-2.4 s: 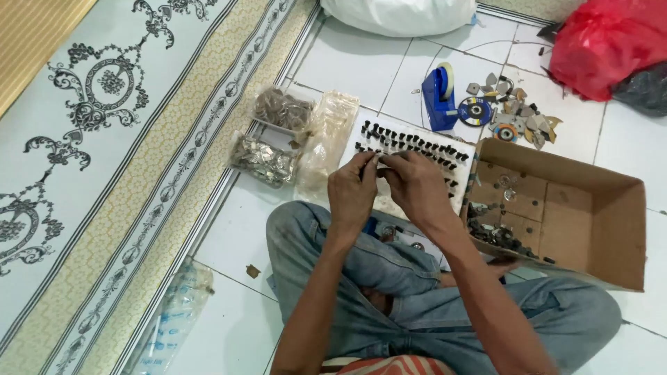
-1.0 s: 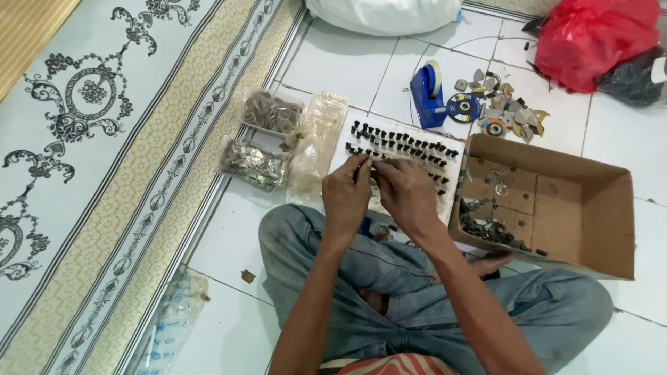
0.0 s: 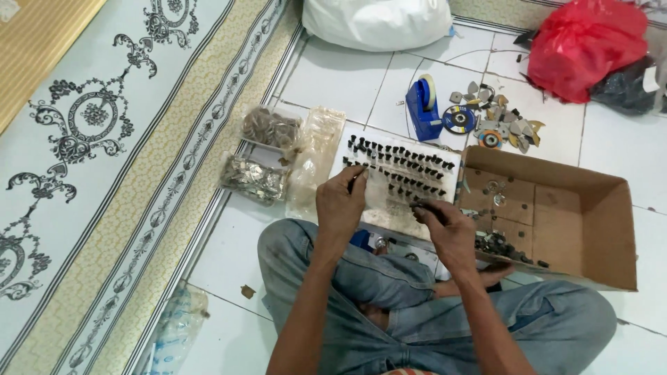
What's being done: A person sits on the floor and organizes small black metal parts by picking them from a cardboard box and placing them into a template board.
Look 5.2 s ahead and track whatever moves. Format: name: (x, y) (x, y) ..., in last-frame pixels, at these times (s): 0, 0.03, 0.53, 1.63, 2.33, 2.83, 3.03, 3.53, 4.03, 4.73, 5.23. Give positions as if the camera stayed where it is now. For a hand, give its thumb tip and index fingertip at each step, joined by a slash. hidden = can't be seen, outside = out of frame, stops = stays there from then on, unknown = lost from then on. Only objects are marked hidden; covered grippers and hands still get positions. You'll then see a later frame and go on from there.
right hand: (424, 211)/(420, 198) (421, 208)/(417, 194) (393, 182)/(392, 173) (426, 197)/(426, 188) (377, 184)/(368, 169) (423, 204)/(419, 194) (419, 202)/(418, 194) (395, 187)/(390, 177) (416, 180)/(413, 173) (413, 190)/(413, 179) (382, 186)/(374, 173)

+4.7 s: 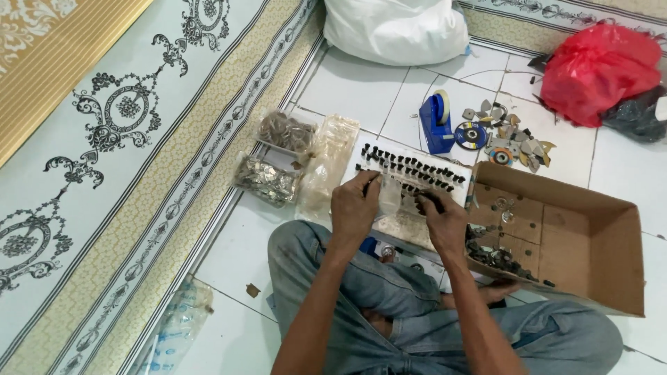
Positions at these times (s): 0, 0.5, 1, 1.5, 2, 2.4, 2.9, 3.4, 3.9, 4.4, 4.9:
small clear plastic bag: (388, 198) (390, 205) (370, 202) (375, 205) (385, 208) (395, 206) (384, 210) (386, 209) (399, 211) (382, 205) (384, 207)
left hand: (376, 179)/(381, 176) (385, 180)/(388, 176) (357, 180)/(361, 176) (361, 180)/(367, 177) (378, 185)/(381, 183) (385, 187)/(390, 185) (373, 186)/(378, 183) (374, 187)/(379, 185) (393, 189)/(397, 186) (370, 183)/(374, 181) (373, 183)/(379, 181)
right hand: (425, 198)/(425, 188) (397, 191)/(390, 179) (404, 200)/(403, 192) (433, 210)/(436, 198) (452, 211)/(453, 205) (409, 205)/(407, 189) (423, 200)/(422, 193) (436, 203)/(437, 198) (406, 201)/(404, 189) (440, 199)/(439, 195) (439, 198)/(435, 192)

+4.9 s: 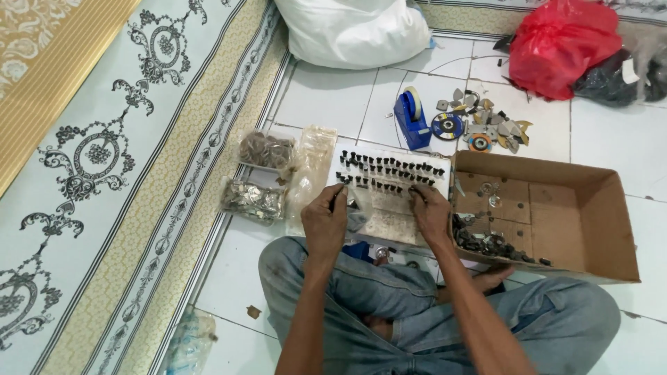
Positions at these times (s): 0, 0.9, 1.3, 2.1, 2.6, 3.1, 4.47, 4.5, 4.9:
left hand: (342, 191)/(348, 188) (326, 190)/(333, 186) (329, 193)/(334, 189) (349, 195)/(353, 191) (338, 197)/(345, 194) (357, 192)/(358, 185) (326, 184)/(333, 182) (326, 184)/(334, 182) (344, 184)/(349, 182)
right hand: (417, 192)/(412, 186) (409, 187)/(405, 181) (391, 190)/(389, 184) (360, 207)/(350, 198) (425, 193)/(424, 182) (433, 185)/(432, 180) (381, 190)/(380, 184) (382, 190)/(381, 184) (365, 198)/(357, 189)

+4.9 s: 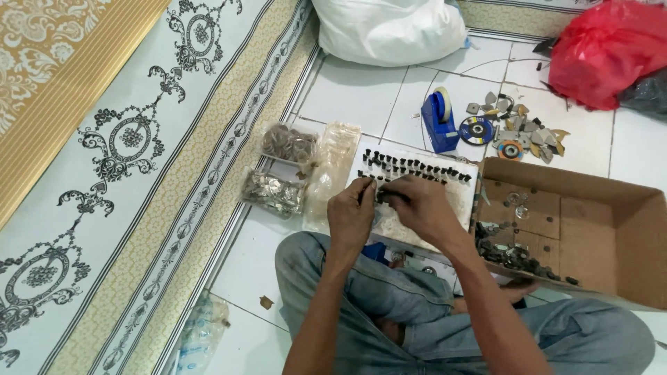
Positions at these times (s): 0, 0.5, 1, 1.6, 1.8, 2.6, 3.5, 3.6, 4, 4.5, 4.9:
left hand: (371, 185)/(376, 182) (357, 185)/(363, 182) (350, 188)/(352, 183) (354, 194)/(351, 184) (361, 194)/(361, 193) (367, 191)/(366, 187) (369, 193)/(368, 184) (370, 195)/(367, 187) (358, 196)/(358, 191) (360, 195)/(360, 190) (375, 192)/(375, 187)
right hand: (391, 200)/(383, 191) (384, 193)/(382, 187) (385, 187)/(384, 185) (388, 180)/(387, 184) (385, 184)/(385, 186) (433, 189)/(438, 178) (395, 202)/(395, 192) (382, 203)/(379, 196) (436, 195)/(437, 188) (423, 181)/(426, 178) (387, 200)/(379, 193)

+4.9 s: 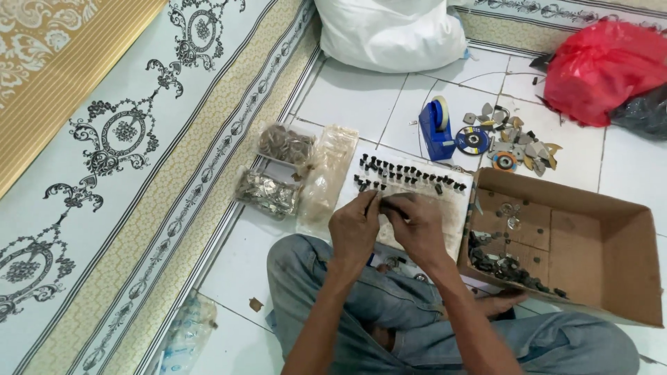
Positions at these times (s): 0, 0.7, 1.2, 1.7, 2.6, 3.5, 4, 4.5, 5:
small clear plastic bag: (382, 219) (371, 212) (360, 214) (381, 206) (362, 213) (382, 205) (374, 214) (350, 214) (354, 220)
left hand: (377, 194)/(377, 189) (357, 188)/(358, 184) (339, 199)/(343, 197) (369, 191)/(368, 186) (344, 198)/(346, 196) (369, 191)/(368, 186) (367, 189)/(370, 185) (325, 201)/(327, 198) (333, 206)/(338, 204)
right hand: (388, 202)/(381, 195) (396, 197)/(389, 189) (390, 193)/(388, 179) (416, 197)/(417, 187) (380, 196)/(384, 190) (418, 195)/(420, 187) (382, 204)/(370, 191) (392, 194)/(394, 190) (372, 193)/(372, 183)

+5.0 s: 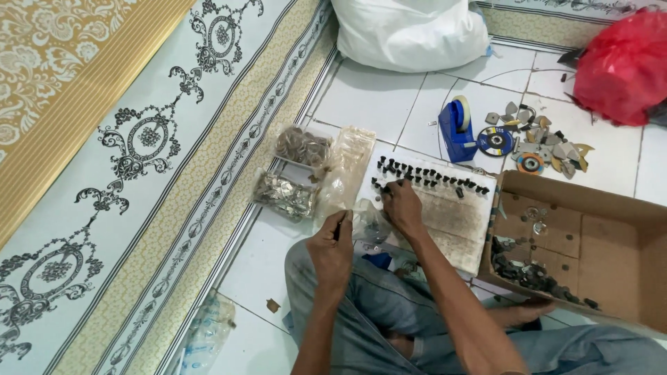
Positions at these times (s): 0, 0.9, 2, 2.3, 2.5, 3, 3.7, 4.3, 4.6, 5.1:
small clear plastic bag: (370, 228) (375, 224) (367, 231) (376, 230) (382, 235) (378, 243) (352, 235) (354, 229) (364, 229) (365, 227)
left hand: (349, 214)/(353, 211) (357, 211)/(360, 205) (356, 232)/(353, 222) (365, 215)/(363, 206) (372, 214)/(372, 206) (366, 210)/(373, 208) (334, 226)/(338, 223) (338, 222)/(344, 219) (347, 214)/(352, 209) (350, 212)/(355, 207)
right hand: (387, 196)/(387, 186) (404, 184)/(403, 179) (380, 192)/(373, 186) (403, 186)/(403, 178) (395, 231)/(392, 215) (390, 227)/(376, 216) (391, 204)/(389, 198) (383, 200)/(380, 190) (384, 203)/(387, 201) (406, 189)/(408, 180)

